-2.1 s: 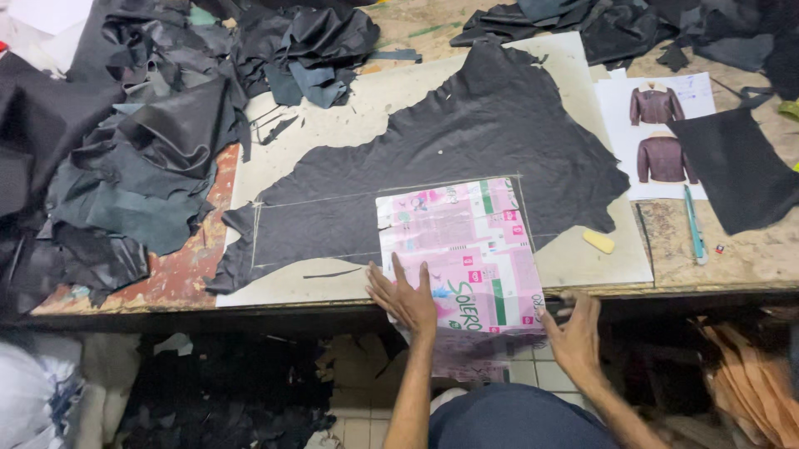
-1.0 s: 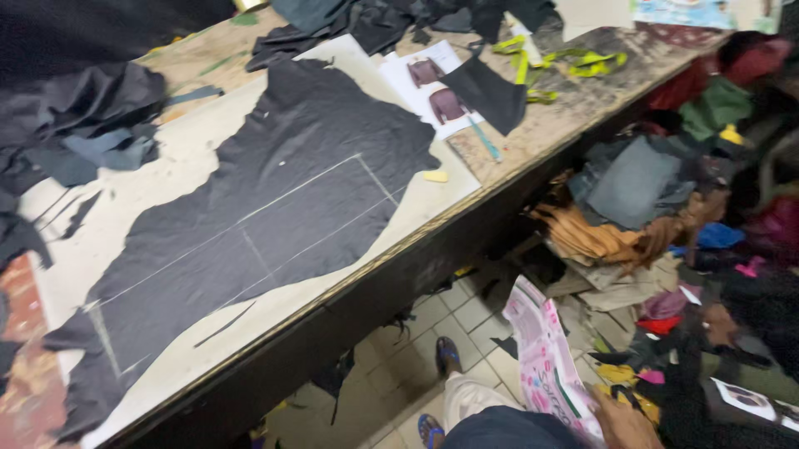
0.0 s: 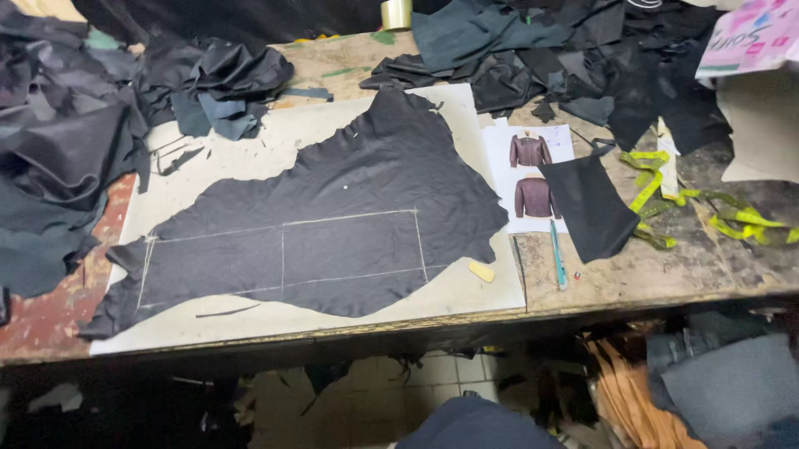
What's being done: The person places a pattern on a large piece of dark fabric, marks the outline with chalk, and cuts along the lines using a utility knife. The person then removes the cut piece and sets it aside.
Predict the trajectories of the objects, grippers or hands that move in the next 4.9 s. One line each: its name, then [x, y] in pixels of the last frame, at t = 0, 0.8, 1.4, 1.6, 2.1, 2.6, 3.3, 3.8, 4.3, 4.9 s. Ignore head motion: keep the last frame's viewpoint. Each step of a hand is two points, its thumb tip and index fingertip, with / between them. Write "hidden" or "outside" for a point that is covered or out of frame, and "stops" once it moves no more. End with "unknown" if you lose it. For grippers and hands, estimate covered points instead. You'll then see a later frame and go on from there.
large dark leather hide: [356, 193] [356, 193] [361, 194] [352, 193] [343, 194] [339, 194] [347, 197] stops
teal utility knife: [558, 254] [358, 271] [195, 285] [147, 296] [144, 302] [177, 299] [212, 283] [262, 286] [316, 273] [317, 268]
left hand: [393, 431]/[386, 423] [204, 391]/[175, 398] [124, 289]/[100, 295] [116, 289]/[104, 294] [117, 291]/[110, 293] [122, 294]/[114, 296] [269, 296]/[239, 282] [268, 296]/[238, 277] [251, 290]/[235, 274] [367, 300]/[354, 298]
right hand: [689, 226]/[700, 218] [541, 222]/[549, 218] [222, 286]/[208, 282] [174, 298]/[159, 296] [170, 302]/[159, 301] [209, 298]/[200, 296] [247, 287]/[242, 285] [285, 288]/[275, 285] [340, 271]/[328, 271] [336, 269]/[323, 273]

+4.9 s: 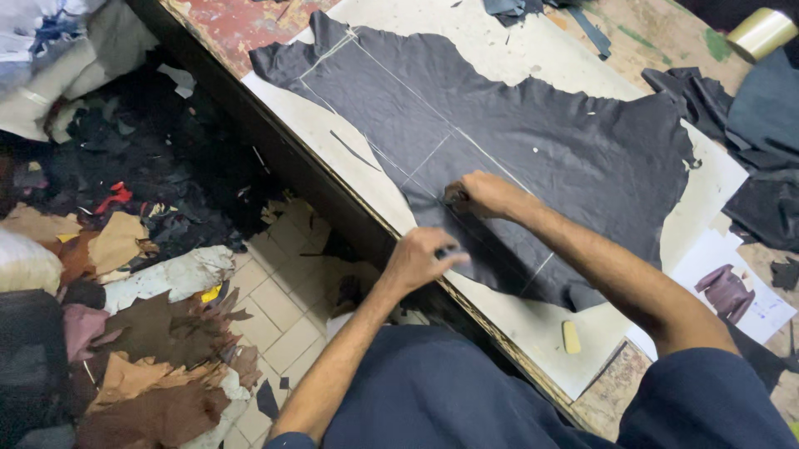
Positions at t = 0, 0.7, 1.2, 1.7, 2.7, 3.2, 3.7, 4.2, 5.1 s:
large dark leather hide: [534, 162] [534, 162] [534, 162] [534, 162] [487, 127] [475, 121] [489, 124] [515, 130] [545, 157]
teal utility knife: [457, 196] [527, 274] [520, 278] [512, 308] [332, 61] [357, 59] [402, 30] [381, 67] [474, 154]
curved leather edge strip: [468, 256] [468, 256] [467, 253] [316, 285] hidden hidden hidden hidden hidden
jagged leather corner scrap: hidden hidden hidden hidden [302, 91] [300, 94] [286, 79] [256, 62] [256, 62]
left hand: [460, 258]/[451, 245] [424, 200]/[428, 175] [426, 205]/[423, 201] [305, 301]/[305, 289] [279, 95]/[273, 92] [270, 105]/[270, 97] [245, 92]/[236, 80] [368, 81]/[378, 59] [350, 74]/[368, 57]
right hand: [459, 208]/[446, 199] [525, 282]/[511, 265] [527, 298]/[515, 282] [517, 322]/[510, 302] [335, 94]/[330, 86] [344, 109]/[335, 105] [416, 51]/[407, 41] [382, 84]/[376, 69] [460, 166]/[456, 144]

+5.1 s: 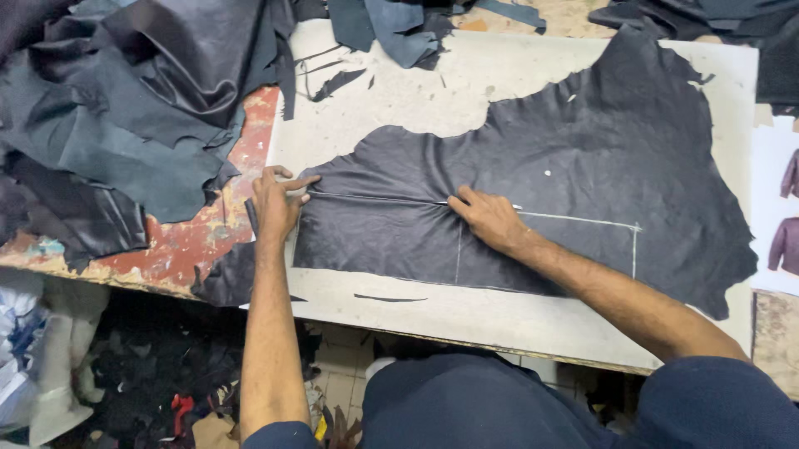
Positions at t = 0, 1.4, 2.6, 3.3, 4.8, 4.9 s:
large dark leather hide: [562, 181] [555, 173] [593, 159] stops
teal utility knife: [481, 205] [682, 233] [627, 360] [700, 306] stops
long rectangular leather panel: hidden [452, 242] [452, 242] [408, 238] [407, 270] [477, 292]
left hand: [308, 200]/[314, 175] [301, 193]/[308, 169] [629, 241]/[627, 223] [457, 254]/[470, 250] [343, 248]/[347, 225] [411, 269]/[414, 248]
right hand: [469, 213]/[452, 198] [676, 240]/[658, 221] [625, 371]/[629, 365] [610, 274]/[617, 257] [514, 296]/[522, 289] [593, 346]/[595, 324]

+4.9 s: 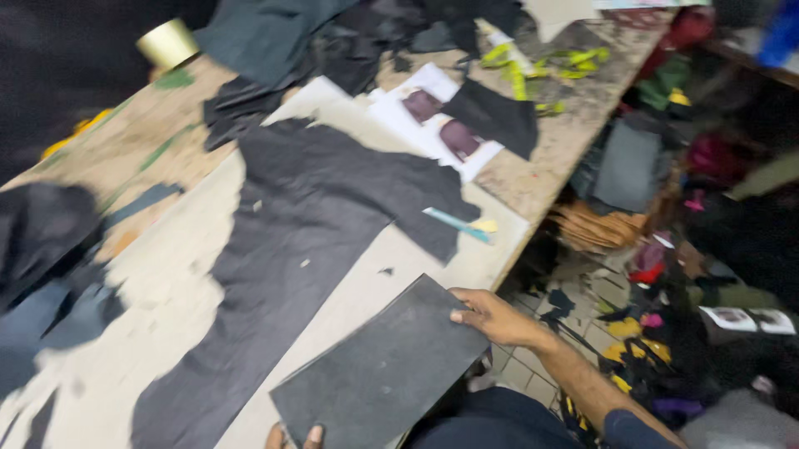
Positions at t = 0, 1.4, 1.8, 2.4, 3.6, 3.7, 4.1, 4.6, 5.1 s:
teal utility knife: [457, 224] [457, 224] [434, 220] [373, 229] [358, 223] [378, 204] [397, 192] [406, 353] [398, 336]
long rectangular leather panel: [375, 368] [610, 181] stops
left hand: [318, 422]/[299, 405] [419, 291]/[410, 284] [214, 417]/[179, 429] outside [355, 309]/[301, 284] [282, 345]/[225, 329] [190, 411]/[126, 408] [188, 423]/[125, 418] [182, 411]/[119, 406]
right hand: [452, 318]/[438, 302] [488, 241]/[472, 220] [445, 234]/[440, 217] [379, 230]/[375, 216] [368, 229]/[355, 205] [388, 208]/[377, 185] [404, 198]/[396, 172] [411, 345]/[396, 332] [398, 322]/[390, 315]

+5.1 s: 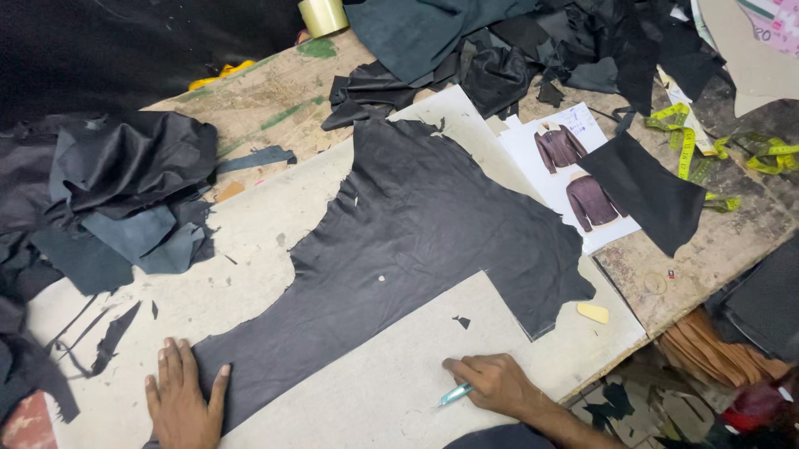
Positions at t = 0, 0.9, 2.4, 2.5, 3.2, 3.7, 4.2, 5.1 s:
teal utility knife: [454, 395] [455, 371] [326, 291] [278, 308] [317, 273] [332, 269] [333, 281] [217, 366]
left hand: [226, 368]/[179, 341] [199, 361]/[174, 363] [181, 364]/[128, 363] [183, 365]/[127, 364] [179, 365]/[120, 365] [178, 358]/[123, 357] [191, 358]/[145, 349] [186, 380]/[156, 346]
right hand: [454, 372]/[449, 361] [454, 373]/[449, 348] [318, 296]/[296, 292] [272, 315]/[249, 315] [308, 285]/[287, 286] [341, 264]/[326, 259] [335, 281]/[333, 272] [231, 359]/[228, 344]

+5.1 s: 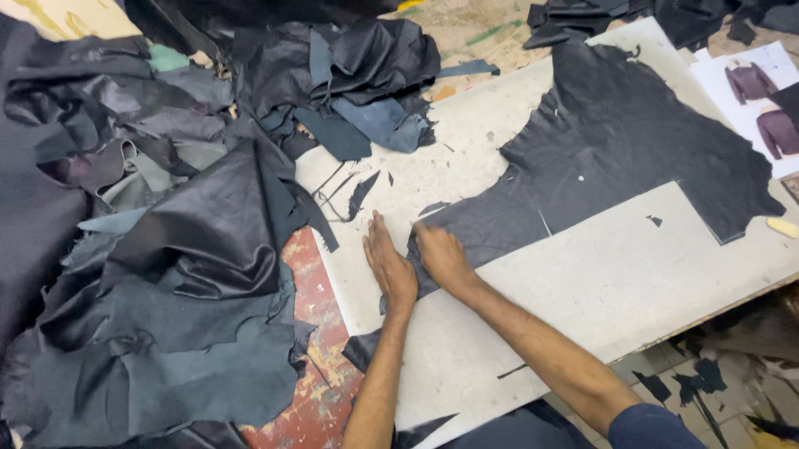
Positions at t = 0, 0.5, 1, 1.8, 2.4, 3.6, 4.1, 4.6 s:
teal utility knife: [427, 237] [533, 310] [633, 273] hidden hidden hidden hidden hidden
small rectangular leather panel: [481, 231] [498, 223] [721, 312] outside outside outside outside outside
flared black leather piece: [789, 100] [789, 100] [789, 100] [789, 100] [798, 141] outside outside outside
left hand: [390, 251]/[377, 215] [447, 233]/[438, 223] [704, 297]/[740, 285] [756, 148]/[758, 125] [664, 173]/[637, 137] [727, 233]/[721, 191] [732, 232]/[719, 189] [525, 167]/[498, 142]
right hand: [424, 240]/[419, 229] [501, 320]/[490, 290] [673, 315]/[663, 300] outside outside outside [728, 343]/[735, 334] outside

